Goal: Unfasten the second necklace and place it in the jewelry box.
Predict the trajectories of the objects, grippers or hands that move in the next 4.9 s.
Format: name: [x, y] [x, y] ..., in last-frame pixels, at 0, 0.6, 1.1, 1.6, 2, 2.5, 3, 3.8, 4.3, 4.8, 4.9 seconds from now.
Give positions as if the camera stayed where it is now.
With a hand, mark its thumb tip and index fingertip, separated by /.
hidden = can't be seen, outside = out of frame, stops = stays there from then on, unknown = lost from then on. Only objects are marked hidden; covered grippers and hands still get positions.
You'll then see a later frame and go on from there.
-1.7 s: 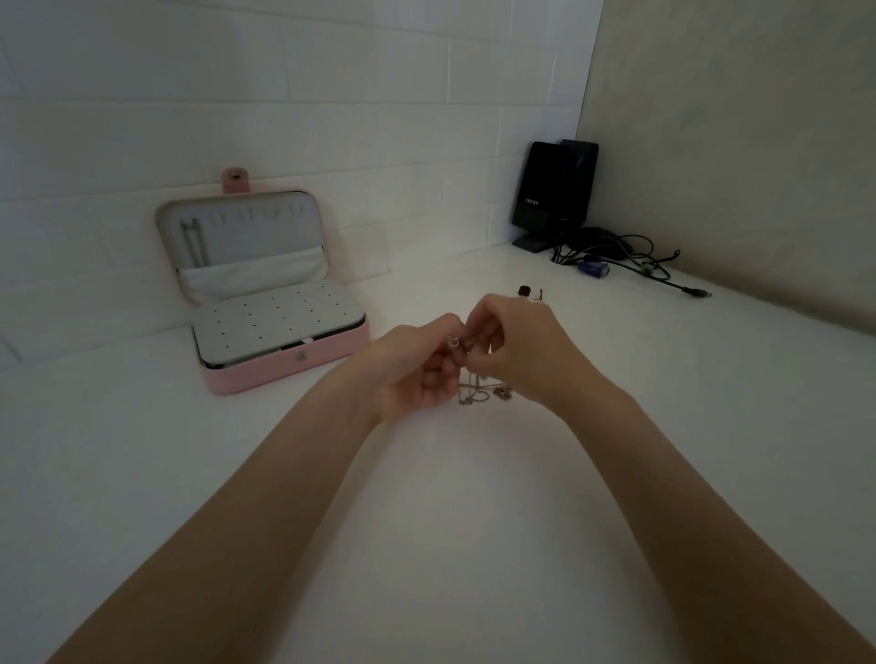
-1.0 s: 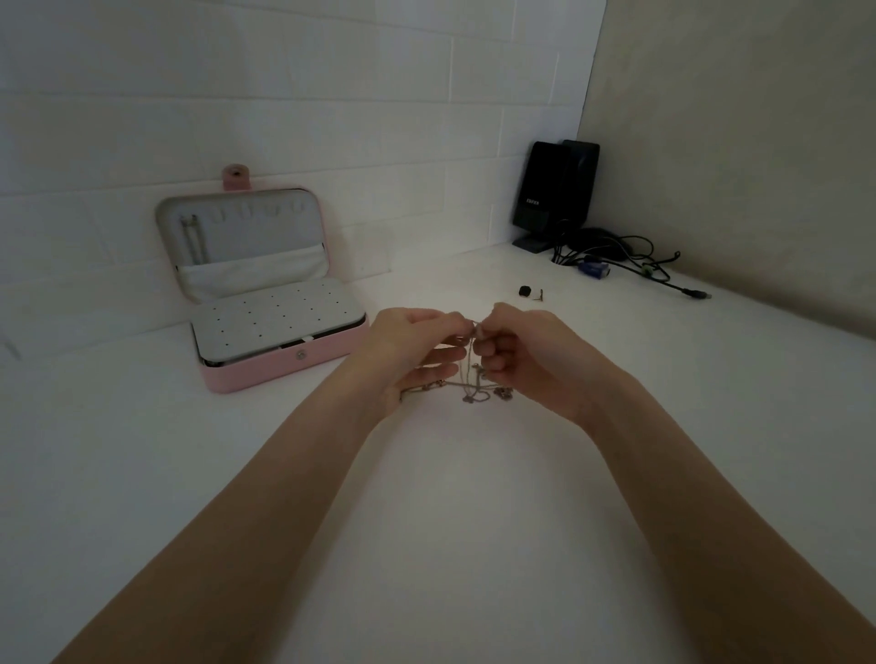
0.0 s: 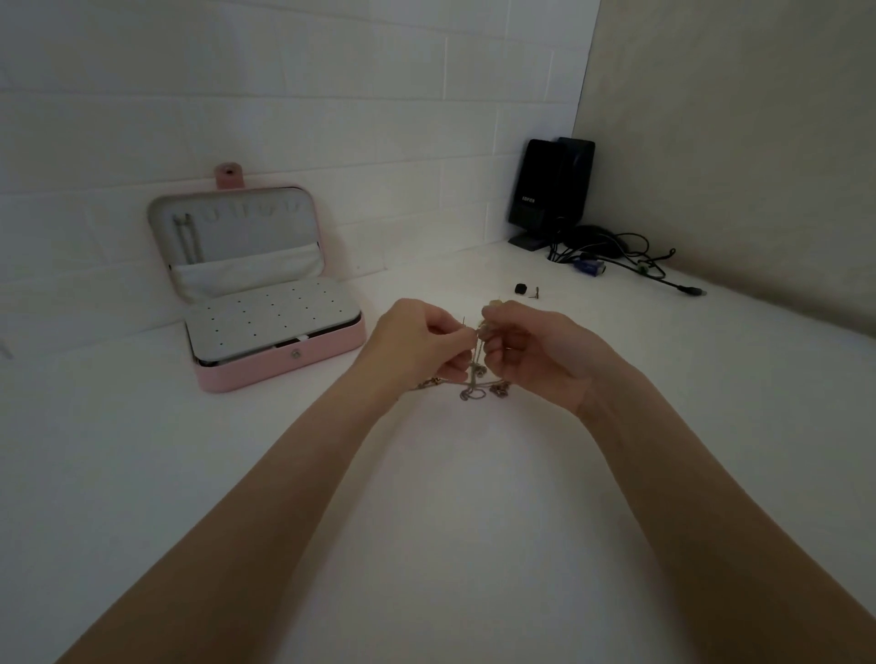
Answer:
thin silver pendant necklace: [476, 356] [468, 356] [463, 342] [462, 343] [464, 340] [464, 337] [479, 339] [478, 343] [480, 345] [462, 334] [459, 338]
left hand: [472, 336]/[474, 349] [468, 313]/[469, 330] [441, 289]/[438, 300] [440, 293]/[440, 306] [443, 292]/[442, 303] [446, 292]/[438, 295] [478, 324]/[483, 333] [482, 320]/[470, 338] [483, 327]/[485, 328] [464, 304]/[457, 306] [467, 307]/[456, 312]
right hand: [479, 312]/[487, 318] [472, 346]/[467, 351] [471, 325]/[473, 332] [467, 330]/[474, 335] [466, 333]/[475, 334] [470, 334]/[481, 333] [494, 314]/[497, 315] [489, 310]/[497, 311] [484, 310]/[482, 313] [491, 312]/[479, 305] [491, 319]/[470, 317]

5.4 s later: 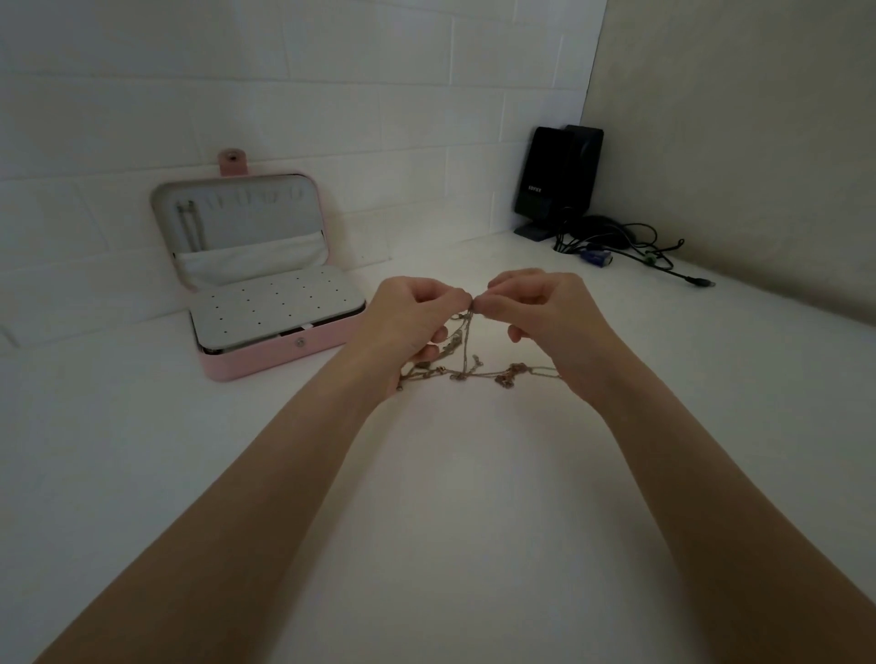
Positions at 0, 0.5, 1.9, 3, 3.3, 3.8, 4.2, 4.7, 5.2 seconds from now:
thin silver pendant necklace: [467, 331] [475, 334] [490, 344] [482, 338] [473, 335] [475, 323] [468, 327] [482, 329] [483, 321]
left hand: [468, 298]/[471, 307] [478, 309]/[478, 326] [485, 326]/[497, 328] [473, 319]/[474, 325] [469, 310]/[467, 317] [454, 300]/[453, 309] [461, 284]/[455, 294] [469, 296]/[463, 306] [469, 301]/[469, 320]
right hand: [473, 302]/[471, 302] [474, 317]/[471, 328] [489, 314]/[497, 334] [485, 323]/[518, 327] [481, 325]/[483, 331] [488, 295]/[492, 297] [470, 314]/[463, 327] [481, 316]/[479, 331] [508, 289]/[502, 305]

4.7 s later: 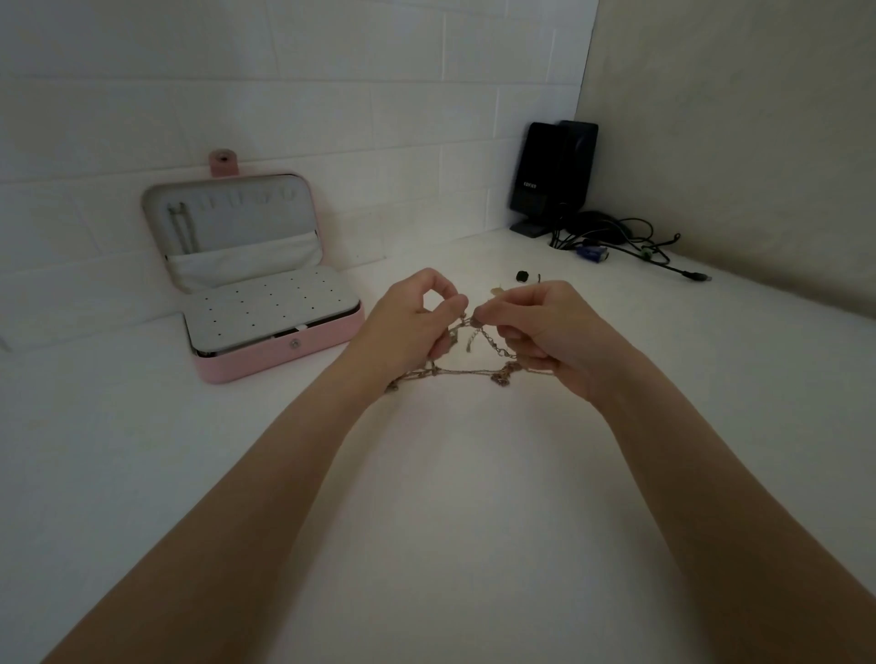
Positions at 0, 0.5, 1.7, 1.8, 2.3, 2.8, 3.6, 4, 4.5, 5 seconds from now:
left hand: [463, 294]/[457, 305] [463, 300]/[463, 318] [465, 317]/[473, 330] [472, 323]/[474, 332] [464, 310]/[462, 313] [465, 308]/[457, 303] [468, 332]/[464, 316] [465, 321]/[453, 302] [460, 318]/[451, 304] [454, 300]/[457, 292]
right hand: [475, 314]/[473, 330] [502, 286]/[497, 303] [504, 290]/[494, 299] [502, 287]/[497, 296] [484, 276]/[491, 274] [469, 322]/[469, 330] [473, 315]/[471, 323] [472, 326]/[468, 333] [475, 297]/[473, 305] [455, 314]/[446, 334]

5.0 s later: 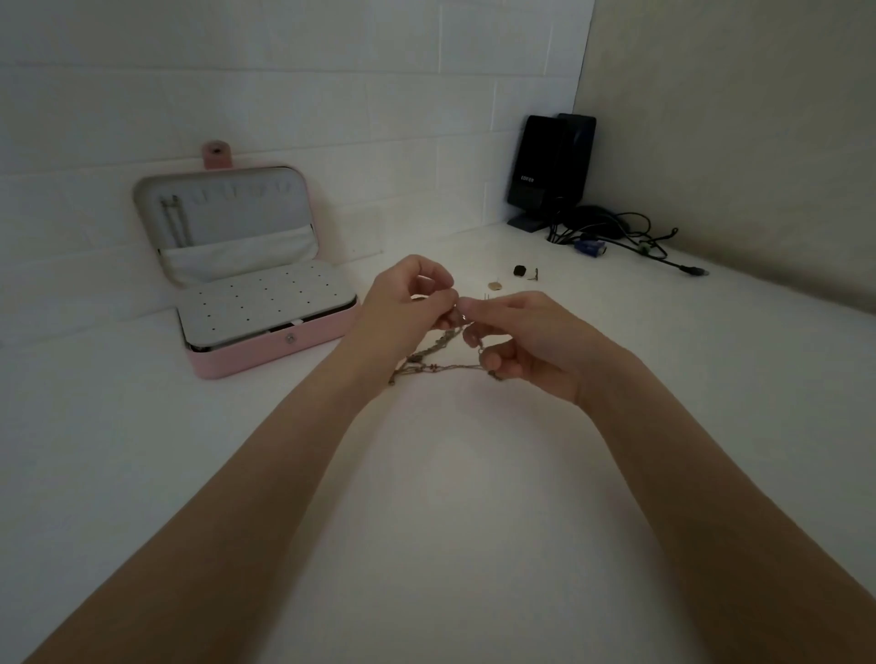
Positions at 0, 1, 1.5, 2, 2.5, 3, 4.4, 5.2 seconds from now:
thin silver pendant necklace: [463, 318] [463, 309] [457, 322] [480, 312] [465, 309] [481, 309] [484, 336] [493, 325]
left hand: [452, 294]/[454, 286] [443, 283]/[442, 272] [445, 292]/[453, 288] [474, 320]/[473, 316] [455, 301]/[457, 305] [472, 295]/[474, 300] [474, 309]/[468, 327] [503, 333]/[503, 341]
right hand: [453, 308]/[443, 329] [474, 290]/[473, 299] [469, 297]/[471, 297] [498, 249]/[495, 259] [501, 242]/[467, 278] [515, 249]/[481, 293] [486, 303]/[486, 319] [498, 272]/[479, 282]

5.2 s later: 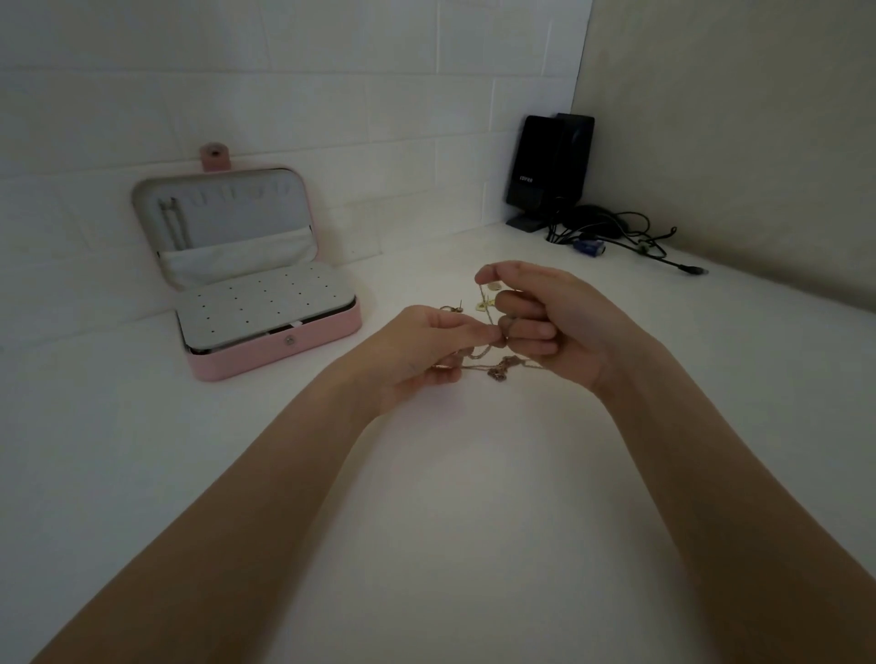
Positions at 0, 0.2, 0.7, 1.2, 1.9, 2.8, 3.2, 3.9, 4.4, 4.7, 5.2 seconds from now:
thin silver pendant necklace: [491, 326] [488, 321] [478, 324] [480, 323] [484, 346] [479, 327] [478, 338] [479, 332] [497, 319] [482, 328] [480, 310]
left hand: [502, 334]/[502, 341] [490, 324]/[484, 325] [479, 323]/[469, 329] [477, 308]/[478, 329] [486, 323]/[481, 340] [471, 311]/[466, 326] [464, 306]/[451, 304] [453, 282]/[446, 277] [471, 297]/[481, 293] [475, 288]/[482, 299] [469, 282]/[483, 252]
right hand: [496, 273]/[477, 283] [498, 275]/[482, 288] [509, 272]/[492, 287] [471, 303]/[471, 312] [477, 324]/[479, 328] [485, 295]/[510, 289] [477, 315]/[471, 319] [491, 293]/[485, 296] [499, 260]/[495, 263] [492, 252]/[490, 255] [499, 264]/[494, 266]

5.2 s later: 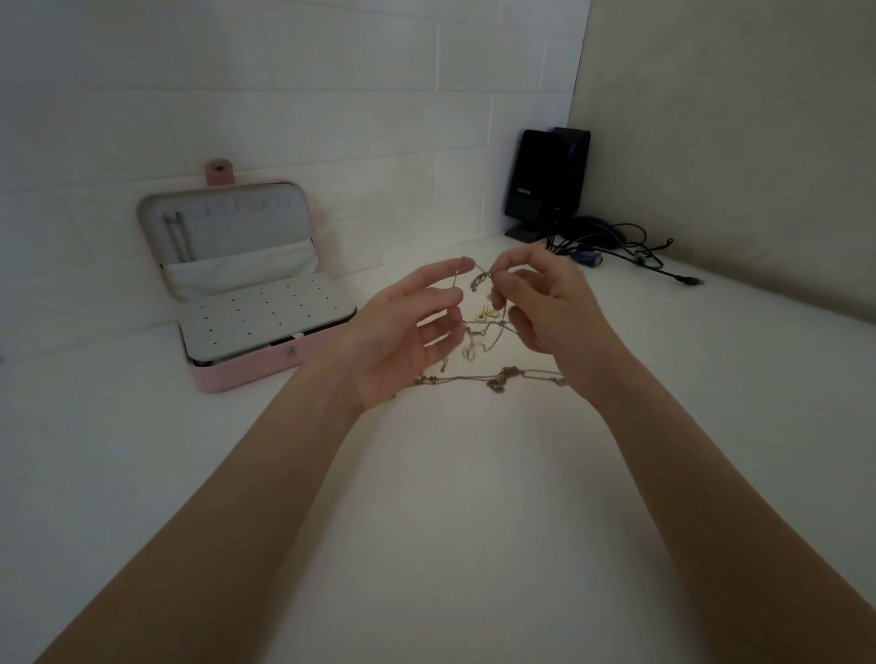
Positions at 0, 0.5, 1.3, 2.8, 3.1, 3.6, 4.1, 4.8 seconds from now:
thin silver pendant necklace: [479, 322] [480, 343] [448, 314] [410, 254] [353, 214] [271, 177] [227, 137] [307, 279]
left hand: [468, 294]/[482, 265] [473, 352]/[488, 336] [399, 250]/[431, 253] [393, 292]/[424, 300] [341, 148]/[366, 151] [264, 132]/[289, 170] [240, 154]/[269, 180] [196, 244]/[234, 253]
right hand: [498, 276]/[493, 278] [488, 283]/[484, 288] [463, 319]/[459, 312] [410, 117]/[412, 136] [299, 92]/[319, 111] [279, 132]/[310, 165] [203, 37]/[235, 64] [363, 239]/[389, 249]

